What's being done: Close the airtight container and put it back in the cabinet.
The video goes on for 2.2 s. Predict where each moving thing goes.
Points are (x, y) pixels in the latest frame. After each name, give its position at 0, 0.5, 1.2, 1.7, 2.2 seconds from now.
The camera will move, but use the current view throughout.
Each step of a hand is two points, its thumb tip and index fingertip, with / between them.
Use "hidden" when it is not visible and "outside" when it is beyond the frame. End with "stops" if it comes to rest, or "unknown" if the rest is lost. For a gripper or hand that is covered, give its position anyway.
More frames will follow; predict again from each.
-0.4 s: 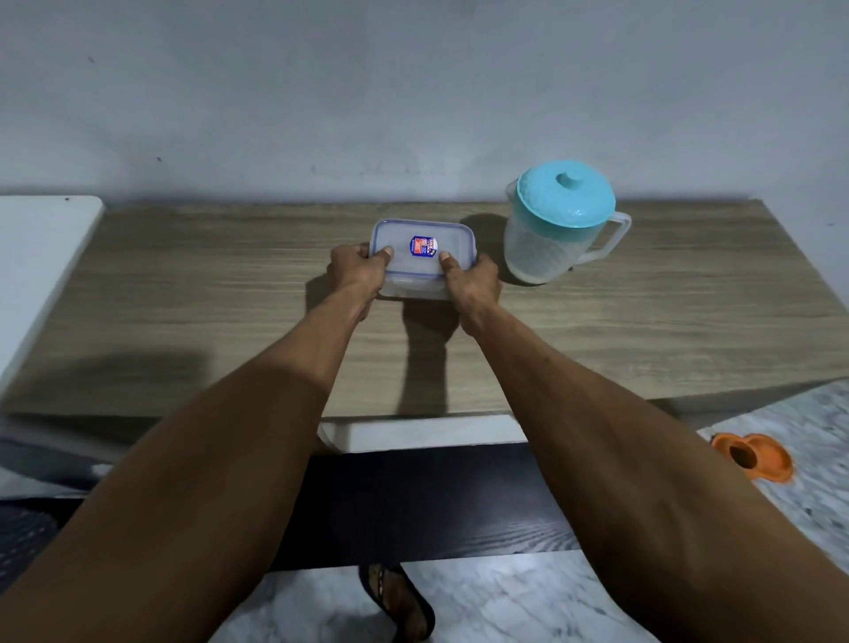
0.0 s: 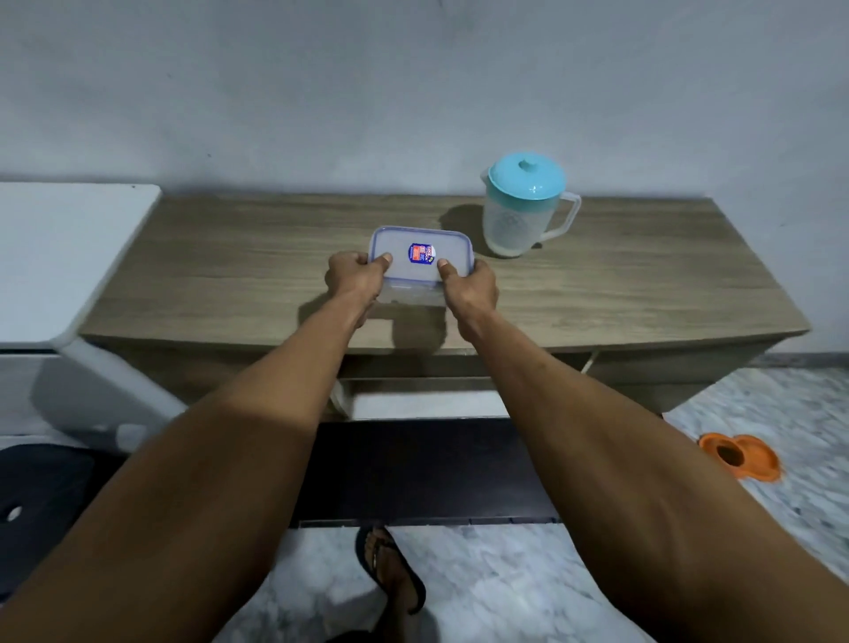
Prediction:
clear plastic food container with blue-rimmed lid: (419, 262) (420, 368) (391, 383) (385, 347) (385, 345)
left hand: (390, 252)/(379, 267) (390, 364)/(380, 369) (367, 388)/(354, 383) (363, 361)/(355, 360) (364, 359)/(354, 358)
right hand: (438, 258)/(456, 267) (445, 367)/(463, 363) (408, 383)/(418, 379) (398, 342)/(416, 335) (406, 345)/(419, 340)

